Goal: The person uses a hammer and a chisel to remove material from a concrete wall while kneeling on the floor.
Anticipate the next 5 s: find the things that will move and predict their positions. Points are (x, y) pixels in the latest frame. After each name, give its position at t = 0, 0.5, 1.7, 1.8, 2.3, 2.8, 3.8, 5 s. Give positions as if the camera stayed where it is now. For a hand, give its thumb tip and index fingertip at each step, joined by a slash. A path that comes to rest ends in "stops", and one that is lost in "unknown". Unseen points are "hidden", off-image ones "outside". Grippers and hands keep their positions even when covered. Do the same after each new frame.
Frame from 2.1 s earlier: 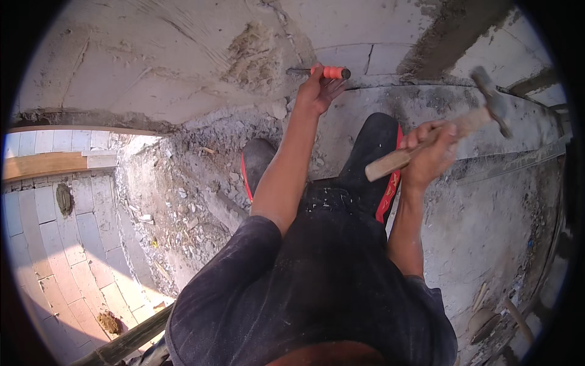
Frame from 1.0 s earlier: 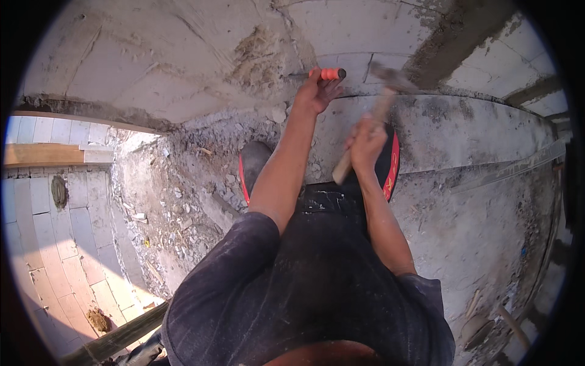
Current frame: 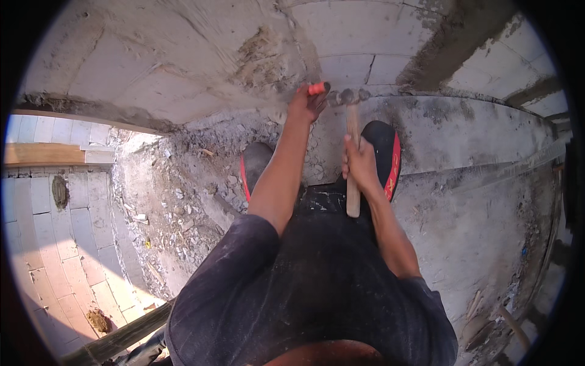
hammer with wooden handle: (353, 145) (423, 147) (462, 177) (441, 169) (442, 164) (387, 128) (379, 120) (436, 150)
chisel with orange grip: (312, 90) (338, 87) (328, 75) (334, 72) (335, 69) (333, 66) (326, 63) (323, 75)
left hand: (304, 84)/(313, 86) (339, 82)/(347, 89) (327, 67)/(335, 73) (330, 64)/(338, 70) (326, 62)/(336, 68) (330, 59)/(339, 64) (323, 56)/(334, 60) (322, 68)/(331, 73)
right hand: (347, 137)/(347, 150) (427, 141)/(412, 151) (442, 158)/(423, 154) (419, 147)/(406, 145) (444, 163)/(422, 149) (393, 128)/(384, 137) (375, 114)/(371, 131) (427, 153)/(413, 158)

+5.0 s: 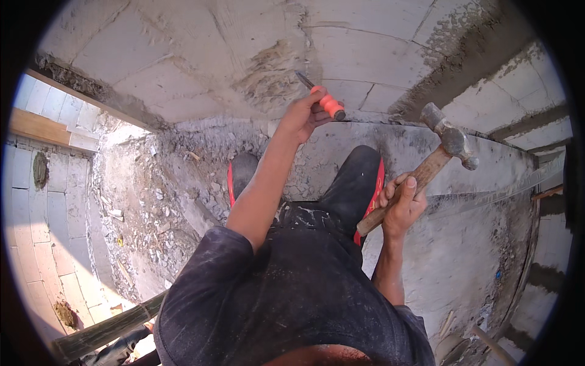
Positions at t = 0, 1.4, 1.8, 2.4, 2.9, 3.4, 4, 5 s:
hammer with wooden handle: (422, 175) (369, 145) (390, 175) (389, 171) (373, 167) (374, 174) (376, 184) (341, 144)
chisel with orange grip: (322, 96) (311, 81) (325, 135) (309, 113) (308, 111) (301, 112) (300, 109) (311, 104)
left hand: (322, 90)/(329, 95) (308, 75)/(320, 79) (323, 127)/(330, 134) (304, 104)/(313, 109) (299, 102)/(310, 106) (293, 107)/(306, 107) (290, 106)/(303, 103) (304, 100)/(316, 99)
right hand: (414, 177)/(400, 182) (361, 145)/(362, 162) (383, 175)/(380, 189) (380, 175)/(375, 186) (360, 175)/(361, 183) (360, 179)/(360, 187) (355, 173)/(355, 167) (344, 150)/(349, 156)

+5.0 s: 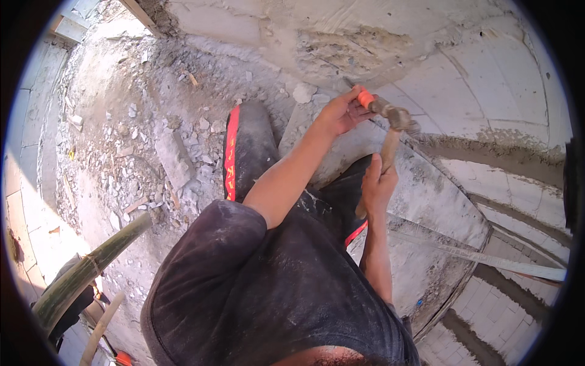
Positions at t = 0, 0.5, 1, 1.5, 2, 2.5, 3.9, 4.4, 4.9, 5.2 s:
hammer with wooden handle: (385, 159) (387, 158) (390, 156) (402, 170) (412, 175) (427, 185) (427, 179) (434, 178) (404, 175) (411, 188)
chisel with orange grip: (361, 94) (359, 90) (362, 92) (361, 95) (363, 91) (364, 91) (360, 89) (360, 90) (356, 95) (349, 112)
left hand: (357, 86)/(367, 92) (354, 81)/(365, 88) (360, 84)/(368, 90) (360, 87)/(366, 93) (363, 84)/(369, 89) (364, 84)/(369, 88) (359, 82)/(364, 86) (358, 85)/(364, 88) (354, 92)/(360, 97) (348, 103)/(354, 110)
right hand: (387, 169)/(384, 173) (392, 158)/(382, 164) (389, 156)/(381, 163) (397, 162)/(387, 170) (401, 165)/(389, 171) (417, 171)/(402, 177) (428, 171)/(411, 174) (430, 170)/(415, 175) (401, 167)/(389, 178) (408, 183)/(394, 193)

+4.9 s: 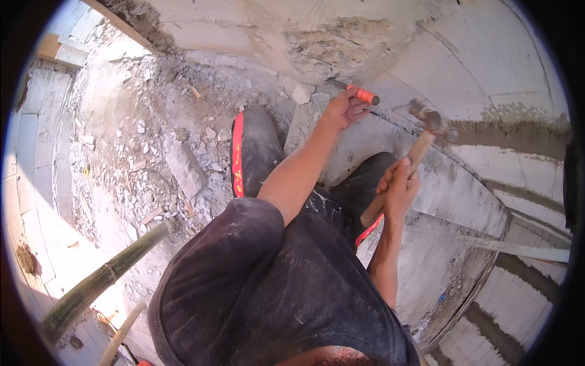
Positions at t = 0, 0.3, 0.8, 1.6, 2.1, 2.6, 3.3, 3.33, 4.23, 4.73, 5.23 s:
hammer with wooden handle: (409, 166) (415, 177) (413, 179) (455, 179) (448, 175) (450, 167) (433, 183) (412, 170) (470, 187) (431, 164) (411, 184)
chisel with orange grip: (355, 91) (349, 108) (352, 89) (350, 82) (352, 78) (349, 78) (348, 87) (348, 87) (347, 87) (339, 86) (273, 122)
left hand: (353, 87)/(359, 92) (346, 99)/(353, 105) (344, 80)/(354, 86) (343, 74)/(356, 79) (345, 72)/(357, 76) (342, 71)/(357, 75) (343, 81)/(353, 86) (344, 81)/(353, 86) (344, 80)/(351, 85) (333, 79)/(344, 84) (272, 111)/(278, 113)
right hand: (404, 158)/(393, 171) (411, 173)/(398, 185) (406, 176)/(393, 190) (448, 177)/(426, 173) (439, 167)/(417, 169) (436, 162)/(422, 164) (414, 163)/(403, 160) (398, 153)/(390, 155) (463, 176)/(440, 167) (425, 158)/(408, 165) (414, 178)/(398, 183)

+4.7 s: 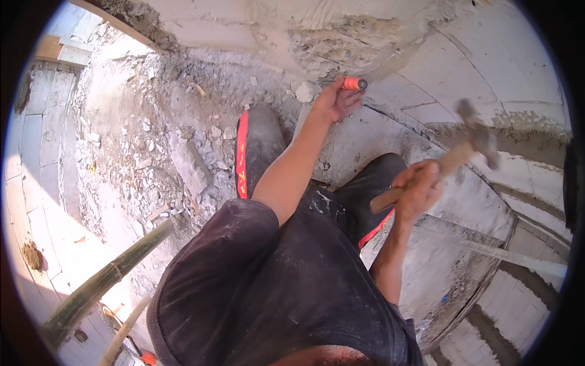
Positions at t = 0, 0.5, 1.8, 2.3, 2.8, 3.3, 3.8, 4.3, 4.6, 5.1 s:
hammer with wooden handle: (439, 169) (418, 188) (451, 187) (454, 198) (437, 167) (456, 173) (456, 175) (459, 182) (400, 148) (404, 151)
chisel with orange grip: (346, 83) (278, 120) (351, 95) (355, 95) (352, 90) stops
left hand: (340, 76)/(351, 81) (277, 109)/(283, 111) (347, 88)/(354, 91) (350, 86)/(358, 89) (348, 84)/(360, 90) (354, 77)/(364, 83) (355, 79)/(363, 84) (350, 78)/(360, 84) stops
right hand: (433, 162)/(416, 169) (421, 183)/(404, 186) (443, 189)/(422, 183) (441, 193)/(424, 175) (418, 158)/(406, 159) (443, 157)/(424, 160) (453, 169)/(432, 167) (457, 175)/(435, 167) (402, 143)/(393, 153) (404, 143)/(395, 154)

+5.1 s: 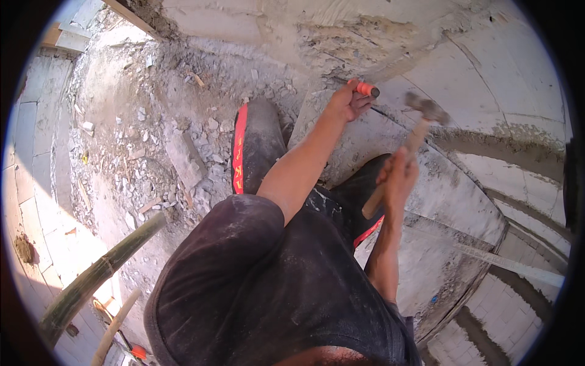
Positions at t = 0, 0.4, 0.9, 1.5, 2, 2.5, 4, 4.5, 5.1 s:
hammer with wooden handle: (406, 156) (388, 152) (378, 171) (394, 194) (397, 196) (388, 199) (400, 176) (384, 193) (391, 199)
chisel with orange grip: (358, 87) (355, 87) (332, 101) (355, 107) (347, 102) (347, 103) (345, 101) (347, 104) (356, 99)
left hand: (354, 78)/(365, 84) (354, 78)/(364, 84) (333, 92)/(337, 97) (358, 98)/(360, 109) (351, 93)/(354, 103) (352, 94)/(355, 106) (348, 96)/(350, 105) (349, 98)/(352, 105) (355, 88)/(361, 100)
right hand: (406, 147)/(396, 157) (392, 146)/(387, 159) (376, 161)/(370, 172) (394, 186)/(384, 193) (395, 190)/(385, 199) (379, 202)/(391, 198) (392, 179)/(396, 180) (374, 190)/(386, 186) (379, 181)/(390, 175)

